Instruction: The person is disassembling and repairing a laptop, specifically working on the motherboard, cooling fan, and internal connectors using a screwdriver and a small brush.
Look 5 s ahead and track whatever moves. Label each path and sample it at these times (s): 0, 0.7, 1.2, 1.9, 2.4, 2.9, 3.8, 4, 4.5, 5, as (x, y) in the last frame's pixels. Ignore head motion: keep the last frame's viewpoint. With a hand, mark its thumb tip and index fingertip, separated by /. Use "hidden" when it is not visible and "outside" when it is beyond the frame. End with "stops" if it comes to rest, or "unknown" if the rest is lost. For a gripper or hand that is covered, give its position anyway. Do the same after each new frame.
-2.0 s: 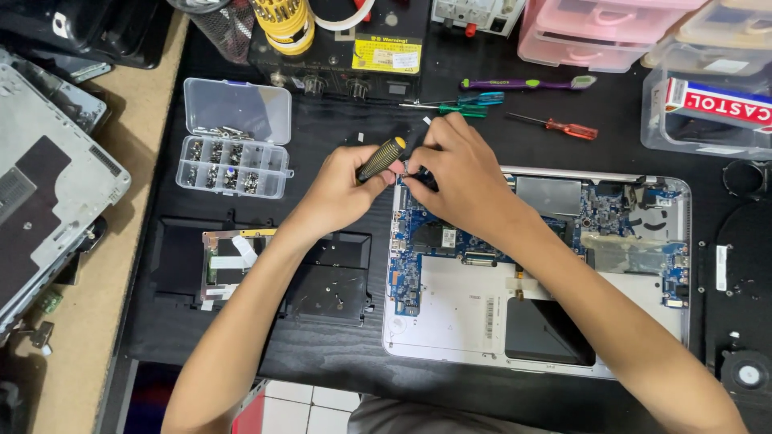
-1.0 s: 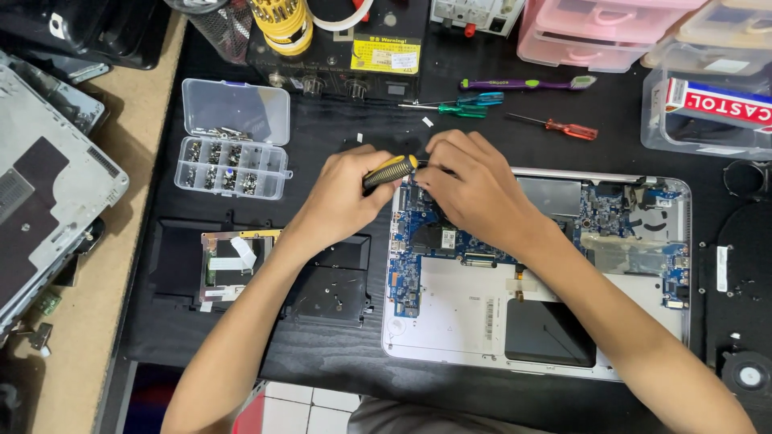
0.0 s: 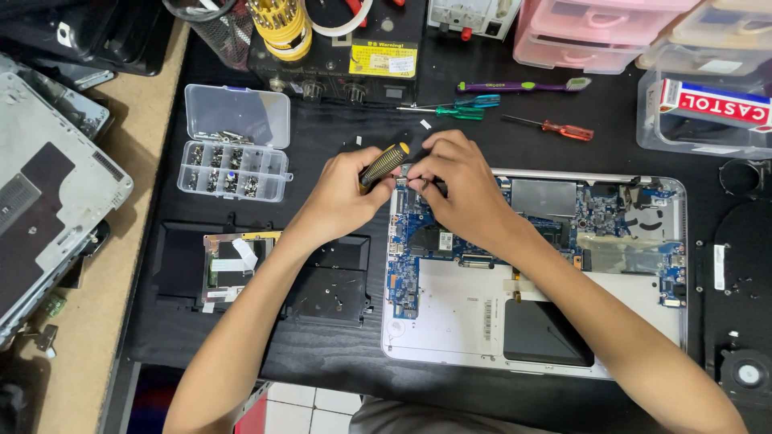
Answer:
yellow and black screwdriver: (384, 165) (386, 166) (391, 171) (387, 172) (389, 170) (385, 169) (374, 158) (376, 159) (398, 179) (391, 172)
right hand: (415, 181)/(412, 181) (418, 182)/(413, 182) (427, 185)/(420, 184) (419, 194)/(417, 186) (428, 185)/(427, 185) (420, 181)/(419, 185) (411, 176)/(418, 179) (412, 182)/(416, 182) (443, 191)/(445, 188) (438, 182)/(439, 180)

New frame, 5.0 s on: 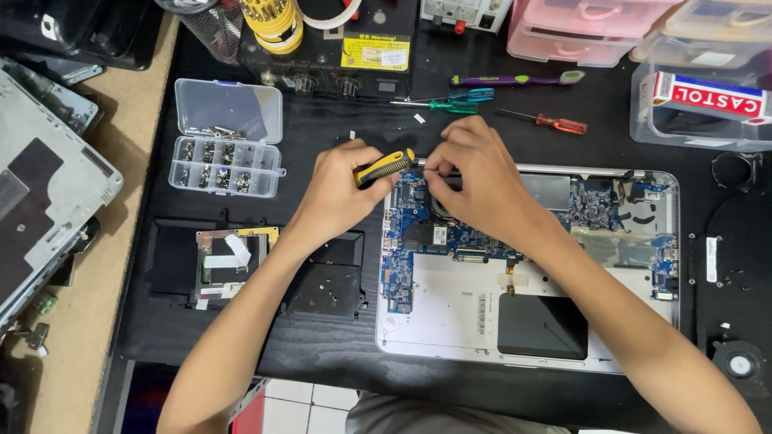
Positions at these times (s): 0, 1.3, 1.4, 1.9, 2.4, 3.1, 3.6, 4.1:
yellow and black screwdriver: (384, 166) (385, 167) (390, 170) (385, 197) (381, 188) (379, 176) (381, 186) (374, 164)
short cable with white connector: hidden (412, 179) (419, 180) (439, 207) (425, 194) (419, 172) hidden hidden
left hand: (389, 178)/(392, 172) (399, 180)/(398, 187) (405, 181)/(403, 192) (428, 224)/(429, 205) (415, 195)/(421, 189) (412, 178)/(411, 170) (420, 190)/(413, 178) (397, 175)/(377, 176)
right hand: (431, 176)/(431, 174) (436, 172)/(431, 176) (444, 170)/(439, 180) (477, 190)/(466, 189) (447, 208)/(452, 210) (456, 179)/(438, 178) (448, 183)/(442, 183) (431, 193)/(433, 160)

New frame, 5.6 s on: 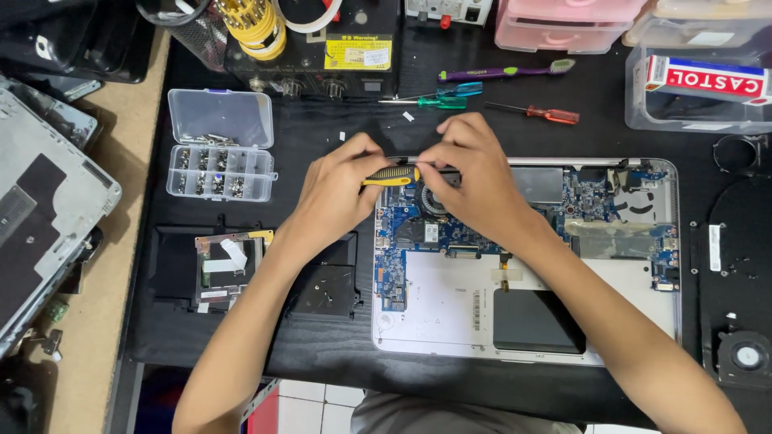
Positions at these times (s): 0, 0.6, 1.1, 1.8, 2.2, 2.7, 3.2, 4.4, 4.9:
yellow and black screwdriver: (390, 176) (384, 177) (387, 179) (391, 181) (417, 218) (432, 272) (437, 250) (613, 117) (665, 216)
left hand: (379, 180)/(393, 171) (376, 178)/(393, 167) (373, 179)/(382, 174) (385, 183)/(393, 171) (411, 212)/(432, 177) (419, 246)/(438, 222) (404, 243)/(446, 185) (587, 145)/(594, 135) (545, 82)/(533, 62)
right hand: (420, 163)/(421, 169) (421, 194)/(424, 197) (475, 204)/(469, 199) (563, 200)/(552, 178) (625, 195)/(629, 166) (617, 202)/(620, 173) (616, 203)/(617, 175) (630, 202)/(653, 163) (651, 229)/(654, 199)

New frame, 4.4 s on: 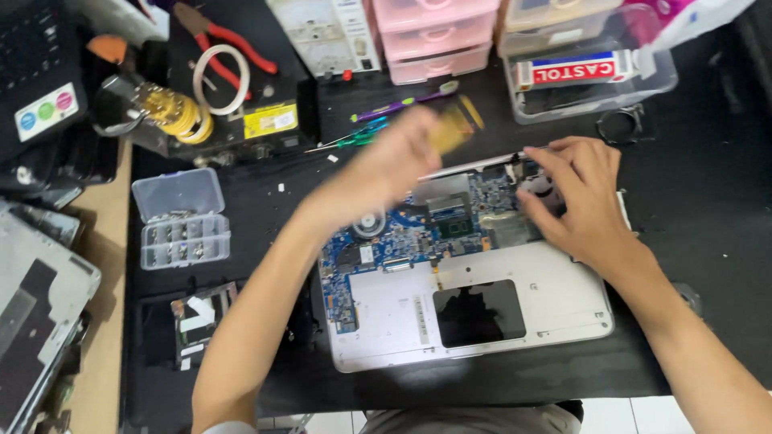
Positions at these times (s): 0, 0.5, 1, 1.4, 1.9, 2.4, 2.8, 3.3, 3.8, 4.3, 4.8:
yellow and black screwdriver: (451, 128) (542, 196) (529, 202) (524, 205) stops
purple toothbrush: (405, 102) (417, 98) (432, 82) (360, 195) (345, 230) (342, 232) (335, 216) (351, 228) (344, 235) (321, 220) (351, 229)
left hand: (439, 154)/(444, 145) (432, 104)/(419, 91) (401, 100)/(419, 81) (340, 212)/(357, 195) (302, 248)/(335, 223) (295, 249)/(338, 227) (317, 225)/(329, 215) (314, 241)/(344, 224) (308, 247)/(339, 232) (305, 230)/(320, 217) (318, 241)/(343, 226)
right hand: (523, 189)/(527, 152) (531, 210)/(533, 183) (520, 213)/(523, 190) (515, 214)/(517, 193) stops

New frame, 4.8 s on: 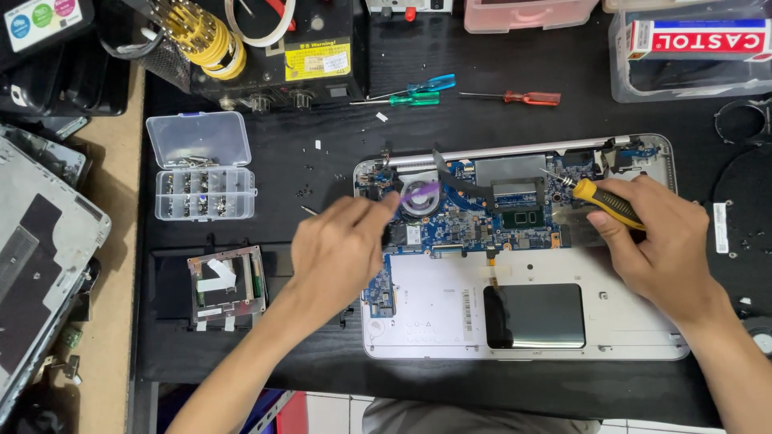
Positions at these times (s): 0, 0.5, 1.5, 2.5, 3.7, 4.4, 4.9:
yellow and black screwdriver: (607, 204) (608, 203) (608, 202) hidden outside outside outside
purple toothbrush: (396, 203) (391, 204) (390, 213) (376, 204) (380, 221) (387, 199) (391, 203)
left hand: (361, 215)/(392, 200) (351, 226)/(386, 203) (348, 224)/(392, 212) (342, 218)/(374, 210) (351, 224)/(384, 219) (348, 217)/(386, 191) (352, 219)/(392, 197)
right hand: (593, 214)/(598, 187) (595, 213)/(600, 186) (596, 214)/(599, 187) outside/(769, 158) (759, 185)/(745, 156) (756, 189)/(735, 159) (748, 189)/(734, 157)

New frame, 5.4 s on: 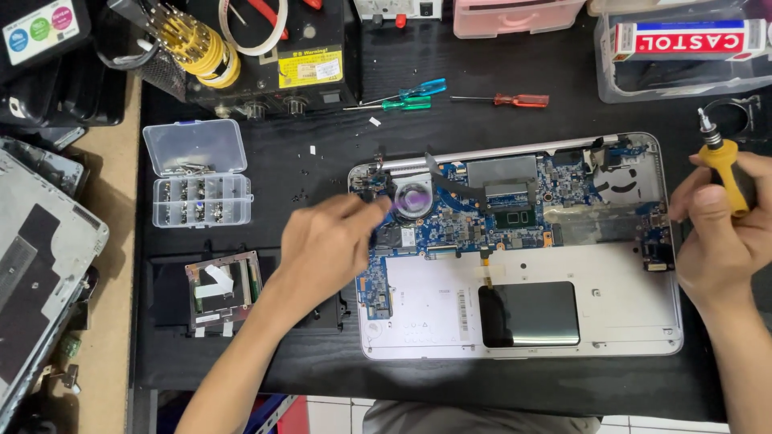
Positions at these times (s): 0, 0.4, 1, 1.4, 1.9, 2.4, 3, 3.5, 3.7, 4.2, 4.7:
yellow and black screwdriver: (727, 171) (507, 221) outside (695, 138) (681, 123) (672, 141) stops
purple toothbrush: (385, 210) (378, 202) (372, 202) (369, 201) (365, 199) (370, 203) (372, 202) (368, 200) (370, 207) (375, 205) (382, 200)
left hand: (341, 227)/(386, 206) (355, 212)/(373, 201) (362, 210)/(373, 200) (360, 208)/(370, 197) (355, 207)/(362, 198) (351, 211)/(371, 204) (350, 218)/(373, 212) (350, 214)/(371, 212) (349, 218)/(374, 217) (351, 219)/(377, 215) (361, 215)/(382, 213)
right hand: (707, 189)/(702, 162) (529, 229)/(512, 206) (757, 178)/(758, 153) (692, 150)/(706, 145) (681, 126)/(716, 134) (416, 217)/(417, 178) (428, 205)/(427, 183) (427, 206)/(426, 183) (429, 208)/(428, 185) (432, 208)/(420, 181) (431, 209)/(429, 186)

